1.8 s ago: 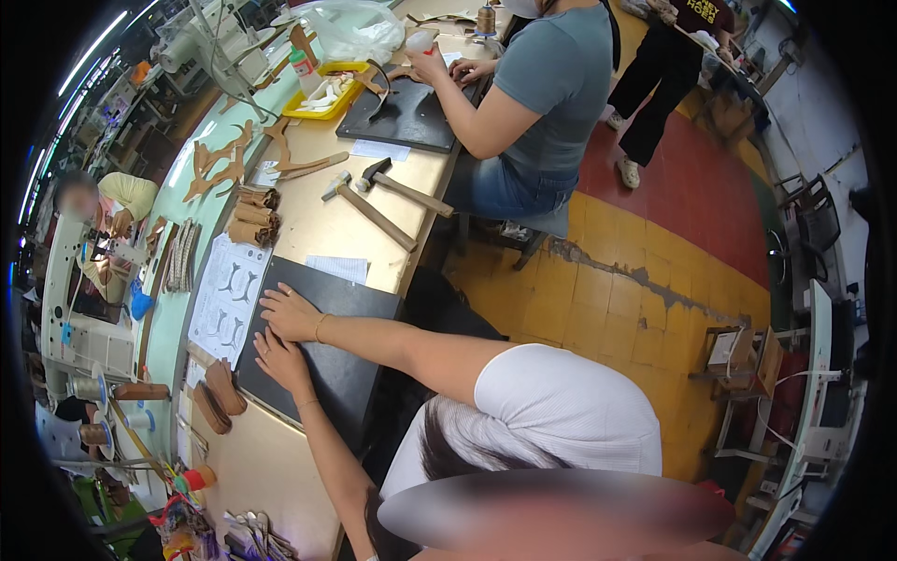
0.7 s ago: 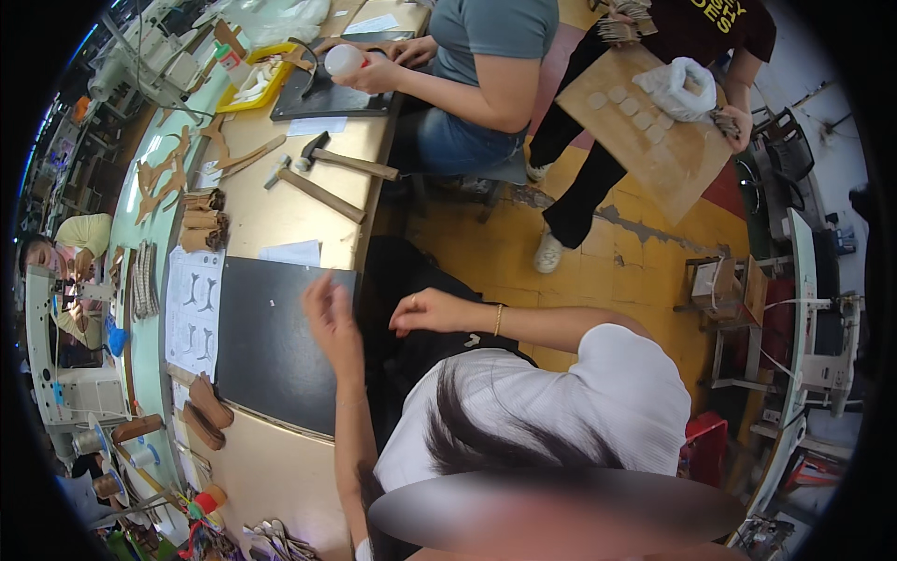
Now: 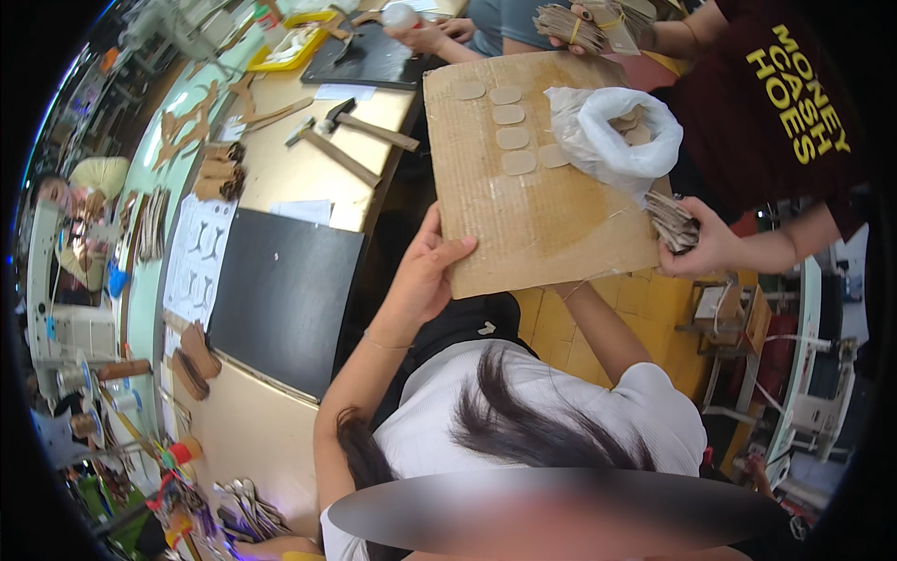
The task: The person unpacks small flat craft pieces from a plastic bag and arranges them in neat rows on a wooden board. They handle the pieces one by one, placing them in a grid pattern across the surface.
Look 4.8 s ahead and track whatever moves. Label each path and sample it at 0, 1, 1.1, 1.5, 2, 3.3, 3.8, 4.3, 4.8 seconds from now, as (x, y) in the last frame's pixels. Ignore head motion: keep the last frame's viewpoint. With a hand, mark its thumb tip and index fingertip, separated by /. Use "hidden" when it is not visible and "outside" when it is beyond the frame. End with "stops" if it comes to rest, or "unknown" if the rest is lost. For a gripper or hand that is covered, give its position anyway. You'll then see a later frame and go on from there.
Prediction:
brown cardboard board: (540, 175) (279, 306) (289, 301) (290, 303) (290, 309) (288, 308) stops
white plastic bag of small pieces: (619, 136) (278, 292) (288, 288) (280, 314) stops
pair of banded beige and tan strip bundles: (610, 21) (610, 21) (610, 21) (610, 21) (610, 21) (276, 255) (221, 237) (204, 240) (210, 238)
stack of loose beige strips: (673, 223) (673, 223) (673, 223) (673, 223) (673, 223) (673, 223) (673, 223) (673, 223) (323, 183)
left hand: (475, 238)/(470, 197) (247, 354)/(235, 334) (249, 347)/(239, 332) (222, 324)/(216, 315) (256, 274)/(244, 265) (289, 350)/(250, 353) (286, 352)/(248, 346) (277, 354)/(241, 366) (275, 363)/(240, 374)
right hand: (545, 201)/(523, 197) (355, 263)/(356, 255) (356, 274)/(358, 263) (377, 316)/(392, 312) (348, 263)/(356, 250) (318, 259)/(286, 230) (258, 237)/(232, 203) (229, 252)/(204, 213) (331, 204)/(325, 166)

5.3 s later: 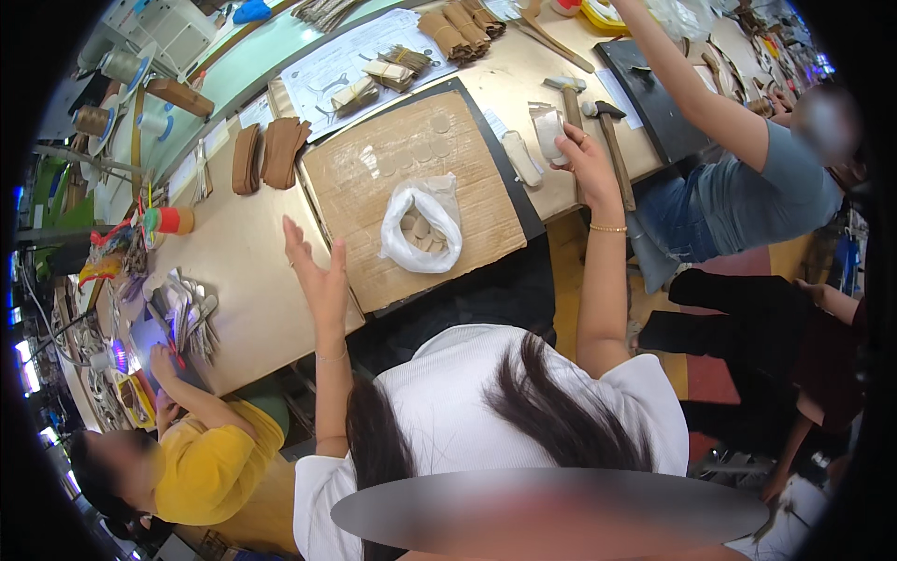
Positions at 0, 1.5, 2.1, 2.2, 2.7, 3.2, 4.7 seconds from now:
stack of loose beige strips: (548, 133) (396, 273) (365, 269) (369, 266) (373, 274) (373, 267) (364, 273)
thin stack of loose beige strips: (521, 157) (524, 155) (550, 143) (538, 140) (399, 254) (421, 219) (429, 249)
left hand: (339, 239)/(289, 218) (409, 266)/(418, 239) (373, 255)/(382, 239) (376, 251)/(386, 233) (363, 241)/(405, 226) (359, 239)/(406, 225) (385, 260)/(406, 221)
right hand: (554, 138)/(552, 124) (515, 155)/(528, 134) (543, 130)/(561, 113) (542, 127)/(553, 109) (395, 240)/(388, 199) (410, 206)/(394, 138) (450, 222)/(446, 200)

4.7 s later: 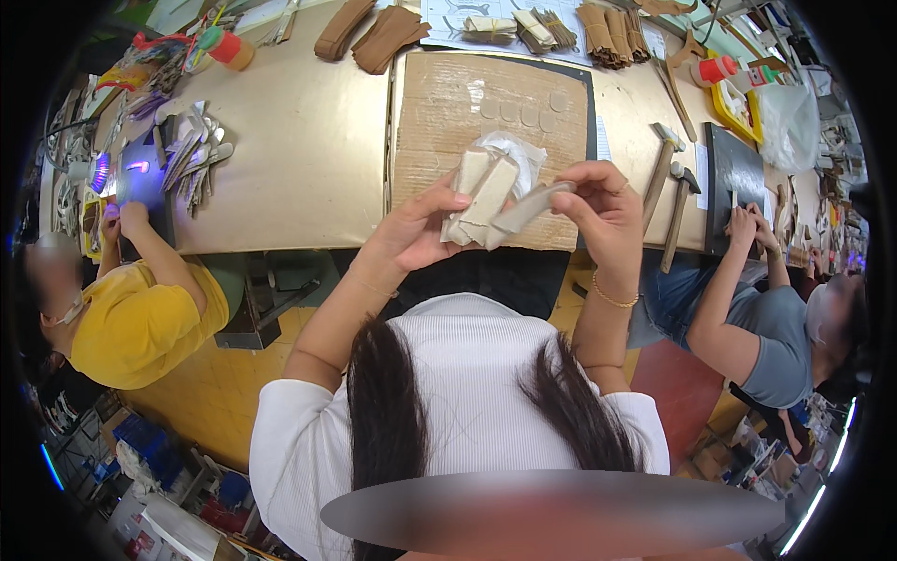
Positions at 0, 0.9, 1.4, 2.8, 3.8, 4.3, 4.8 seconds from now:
stack of loose beige strips: (479, 198) (481, 200) (474, 198) (460, 179) (512, 145) (520, 177) (520, 188)
thin stack of loose beige strips: (527, 209) (513, 214) (514, 205) (533, 228) (500, 179) (593, 239) (524, 216)
left hand: (467, 195)/(496, 169) (484, 198)/(497, 167) (480, 202)/(484, 160) (467, 178)/(476, 149) (482, 158)/(490, 116) (491, 162)/(505, 149) (513, 186)/(514, 150)
right hand: (554, 196)/(559, 174) (535, 201)/(552, 185) (528, 190)/(540, 159) (556, 229)/(570, 202) (523, 186)/(516, 167) (617, 240)/(618, 206) (538, 212)/(543, 187)

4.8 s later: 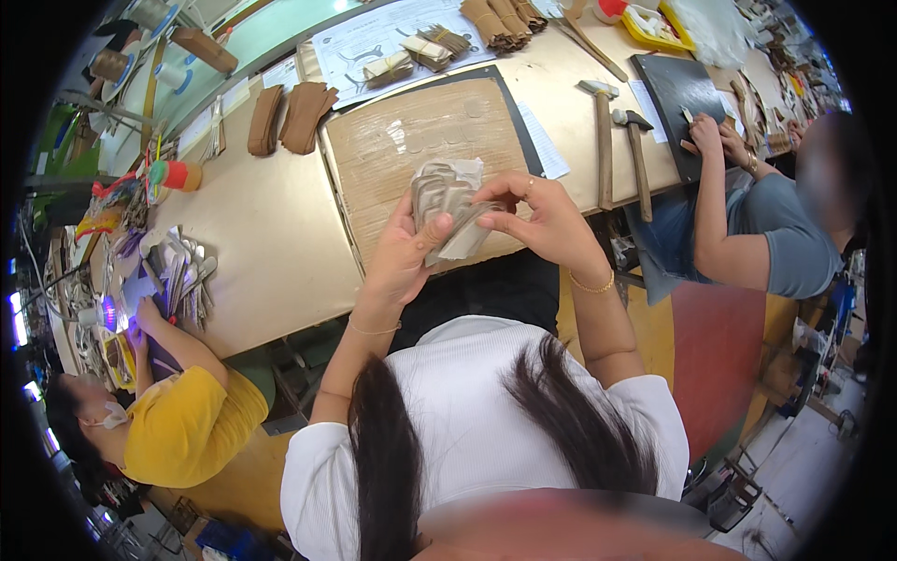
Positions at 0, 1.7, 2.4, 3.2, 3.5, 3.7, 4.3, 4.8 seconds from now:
stack of loose beige strips: (446, 213) (294, 187) (268, 182) (277, 172) (269, 178) stops
left hand: (445, 212)/(442, 175) (307, 204)/(284, 178) (275, 204)/(256, 169) (298, 185)/(262, 152) (293, 182)/(253, 154) (292, 196)/(252, 177) (278, 207)/(242, 199) (276, 206)/(245, 198)
right hand: (480, 224)/(477, 199) (482, 209)/(480, 189) (474, 179)/(473, 170) (485, 177)/(486, 168) (521, 182)/(521, 173) (547, 185)/(545, 178) (561, 174)/(550, 182) (568, 182)/(559, 184)

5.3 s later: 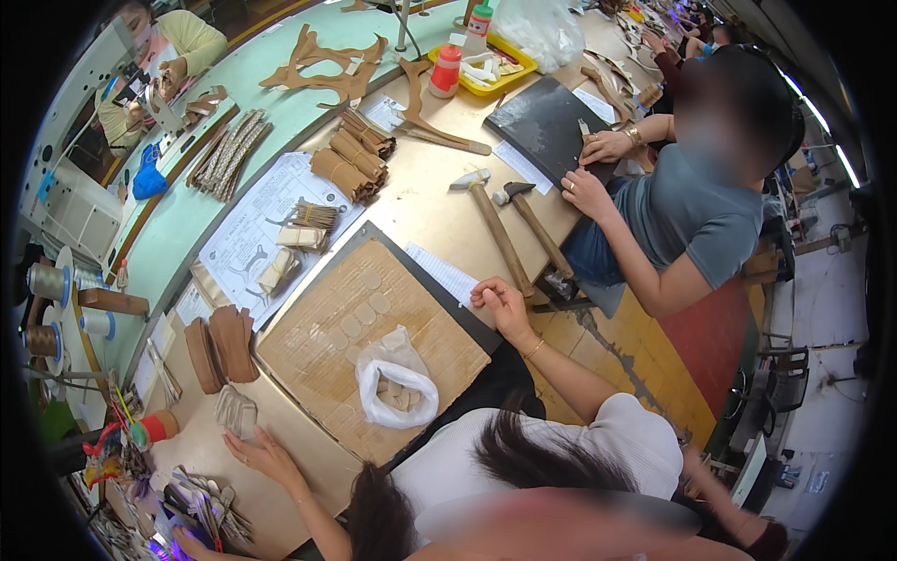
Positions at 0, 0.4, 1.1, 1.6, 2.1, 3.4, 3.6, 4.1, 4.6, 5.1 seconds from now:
brown cardboard board: (373, 348) (373, 348) (373, 348) (373, 348) (373, 348) (373, 348) (373, 348) (379, 345) (393, 327) (391, 329)
white plastic bag of small pieces: (397, 386) (397, 386) (397, 386) (397, 386) (397, 386) (393, 391) (398, 389) (335, 474) (313, 431) (295, 461)
left hand: (256, 428)/(225, 430) (256, 428)/(226, 430) (256, 428)/(226, 429) (256, 428)/(226, 429) (256, 429)/(226, 429) (366, 413)/(333, 400) (387, 392)/(355, 377) (300, 478)/(279, 461) (293, 446)/(291, 432) (297, 460)/(263, 457)
right hand: (483, 290)/(476, 291) (483, 291)/(476, 292) (481, 293)/(477, 292) (482, 293)/(477, 292) (483, 293)/(478, 292) (411, 372)/(406, 348) (426, 357)/(415, 337) (458, 343)/(441, 322) (478, 329)/(457, 310) (465, 334)/(444, 328)

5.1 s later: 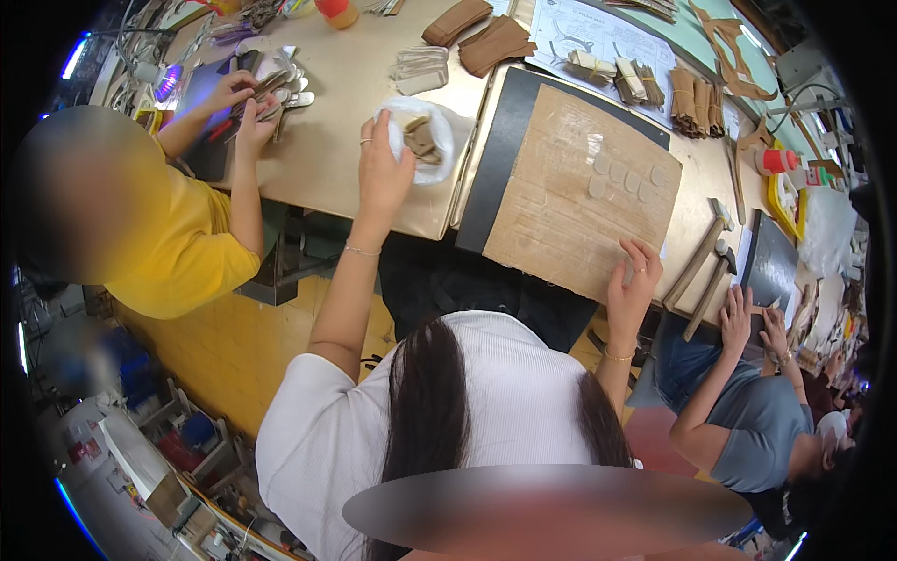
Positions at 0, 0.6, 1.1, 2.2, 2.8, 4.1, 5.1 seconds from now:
small flat beige oval pieces: hidden hidden (401, 132) (536, 246) (541, 261) (542, 257) (476, 232)
single small beige oval piece: hidden hidden hidden hidden hidden (564, 253) (518, 252)
left hand: (405, 149)/(390, 113) (413, 149)/(403, 124) (409, 139)/(392, 137) (537, 240)/(542, 232) (532, 247)/(548, 246) (527, 248)/(530, 243) (476, 229)/(478, 223)
right hand: (624, 263)/(625, 240) (612, 256)/(610, 239) (605, 259)/(608, 243) (552, 266)/(564, 244) (540, 273)/(552, 252) (562, 254)/(574, 239) (526, 246)/(530, 238)

